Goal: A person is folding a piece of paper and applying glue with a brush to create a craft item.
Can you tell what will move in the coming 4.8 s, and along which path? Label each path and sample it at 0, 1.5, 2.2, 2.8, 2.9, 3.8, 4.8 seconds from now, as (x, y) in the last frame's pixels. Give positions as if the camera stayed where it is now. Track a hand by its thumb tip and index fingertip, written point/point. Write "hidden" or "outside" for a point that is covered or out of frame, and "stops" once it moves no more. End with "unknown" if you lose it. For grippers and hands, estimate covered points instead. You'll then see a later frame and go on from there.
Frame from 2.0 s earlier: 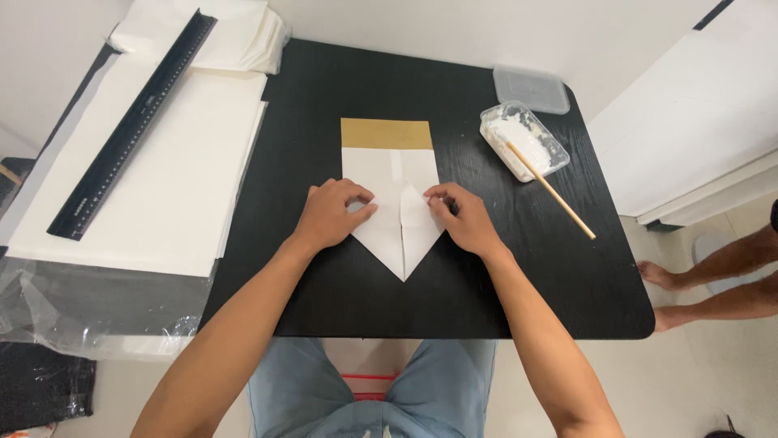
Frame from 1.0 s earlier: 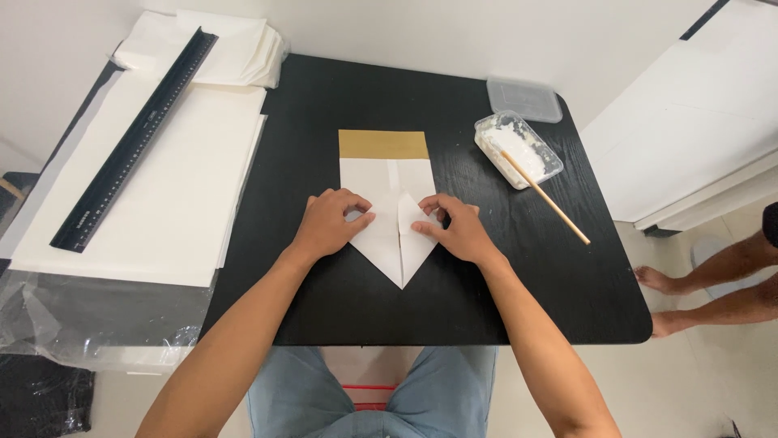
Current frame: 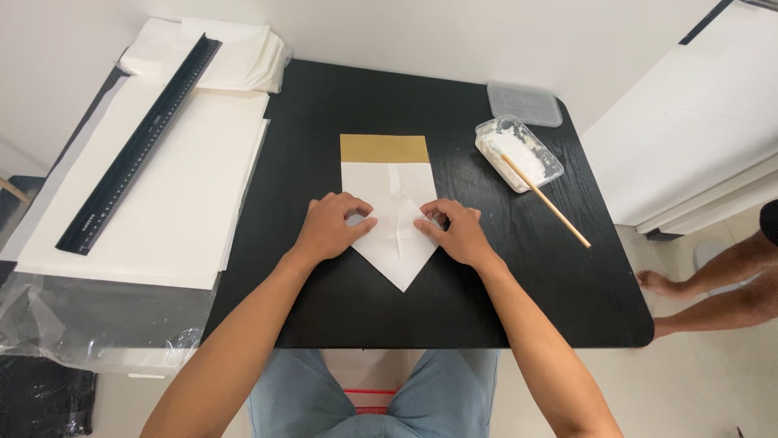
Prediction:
left hand: (374, 220)/(371, 213) (376, 249)/(373, 248) (377, 284)/(379, 285) (380, 296)/(393, 292) (380, 298)/(386, 295) (422, 324)/(404, 295) (395, 306)/(399, 299)

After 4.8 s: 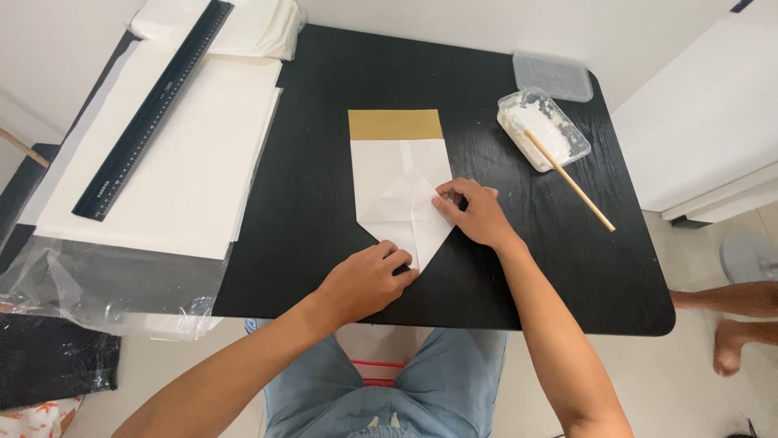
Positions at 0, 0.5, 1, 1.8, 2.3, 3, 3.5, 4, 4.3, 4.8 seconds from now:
left hand: (405, 283)/(410, 277) (381, 203)/(381, 188) (389, 196)/(390, 192) (424, 201)/(425, 181) (437, 191)/(440, 191) (404, 193)/(408, 189) (389, 197)/(394, 192) stops
right hand: (434, 199)/(436, 196) (436, 199)/(438, 195) (437, 196)/(439, 192) (438, 198)/(438, 194) (437, 199)/(439, 194) (438, 199)/(438, 195) (437, 200)/(437, 195) (398, 202)/(396, 194) (401, 195)/(403, 193) (405, 194)/(407, 190)

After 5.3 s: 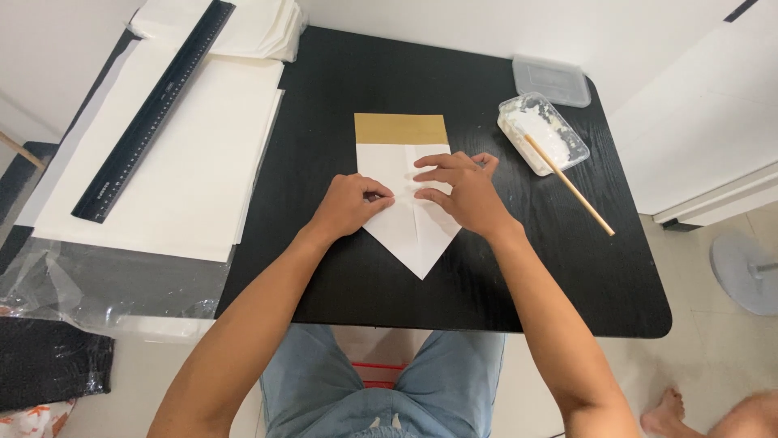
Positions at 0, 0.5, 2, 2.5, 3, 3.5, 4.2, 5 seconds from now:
left hand: (389, 200)/(393, 196) (390, 201)/(394, 197) (436, 193)/(436, 193) (432, 192)/(436, 187) (385, 200)/(393, 193) (391, 202)/(398, 198) (438, 198)/(442, 184) (433, 192)/(440, 184)
right hand: (414, 194)/(415, 185) (427, 194)/(425, 175) (443, 203)/(440, 200) (443, 204)/(440, 199) (442, 203)/(437, 196) (441, 205)/(437, 200) (443, 203)/(447, 167) (443, 203)/(452, 163)

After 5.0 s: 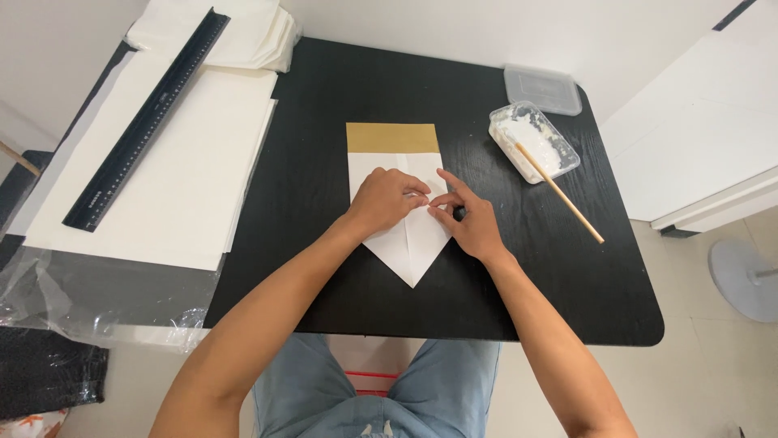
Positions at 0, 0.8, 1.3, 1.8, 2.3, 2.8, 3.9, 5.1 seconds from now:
left hand: (420, 199)/(428, 191) (381, 206)/(386, 203) (376, 212)/(382, 212) (382, 216)/(386, 207) (379, 213)/(384, 211) (381, 218)/(383, 220) (382, 224)/(391, 231) (387, 229)/(396, 237)
right hand: (431, 210)/(439, 171) (430, 210)/(427, 201) (433, 212)/(427, 209) (434, 214)/(426, 209) (431, 216)/(422, 211) (432, 226)/(421, 222) (432, 239)/(410, 236) (428, 246)/(408, 240)

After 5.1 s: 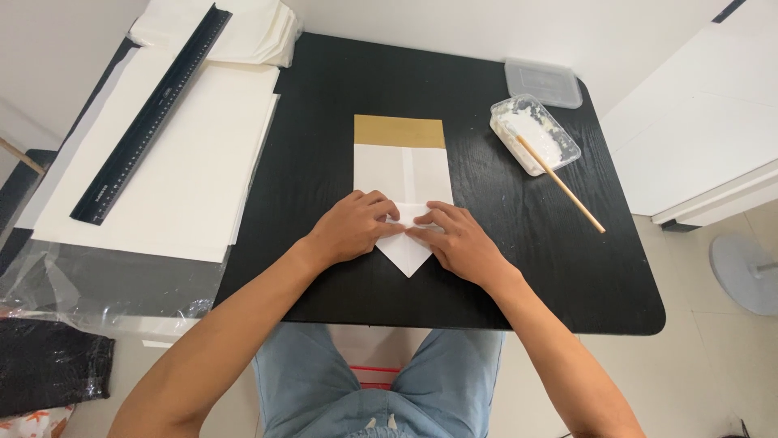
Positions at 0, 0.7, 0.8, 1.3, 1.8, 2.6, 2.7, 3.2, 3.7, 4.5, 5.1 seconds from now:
wooden-handled glue brush: (558, 180) (558, 180) (558, 180) (558, 180) (558, 180) (590, 106) (605, 100) (592, 99) (585, 103) (515, 269) (463, 280)
left hand: (391, 223)/(399, 231) (390, 221)/(396, 233) (390, 219)/(395, 230) (388, 229)/(395, 231) (378, 208)/(394, 191) (383, 198)/(385, 198) stops
right hand: (431, 239)/(411, 234) (438, 225)/(415, 221) (442, 221)/(419, 216) (442, 220)/(427, 214) (505, 224)/(510, 211) (571, 106)/(567, 107) (584, 102)/(584, 103) (576, 104)/(574, 104) (571, 106)/(571, 106) (506, 269)/(509, 264) (454, 272)/(453, 263)

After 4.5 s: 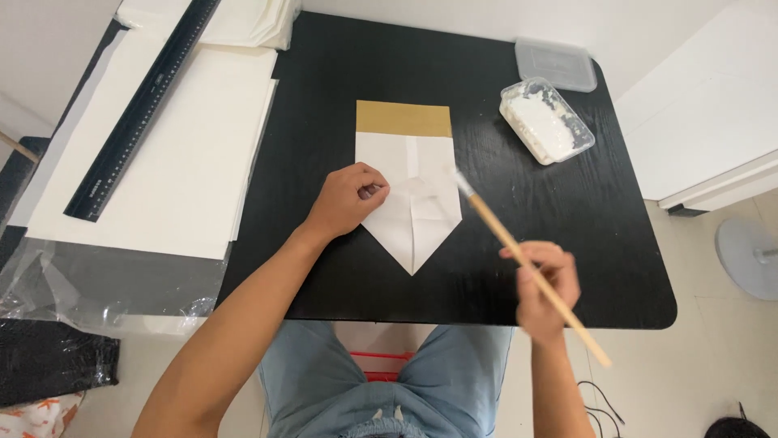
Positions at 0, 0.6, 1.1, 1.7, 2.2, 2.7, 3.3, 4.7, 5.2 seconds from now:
wooden-handled glue brush: (529, 265) (474, 276) (467, 275) (479, 269) (675, 124) (655, 125) (561, 242) (470, 272) (465, 272)
right hand: (519, 265)/(523, 259) (466, 268)/(465, 259) (460, 269)/(458, 263) (469, 266)/(472, 260) (644, 126)/(640, 128) (629, 127)/(622, 131) (563, 240)/(553, 238) (463, 267)/(458, 252) (461, 269)/(453, 256)

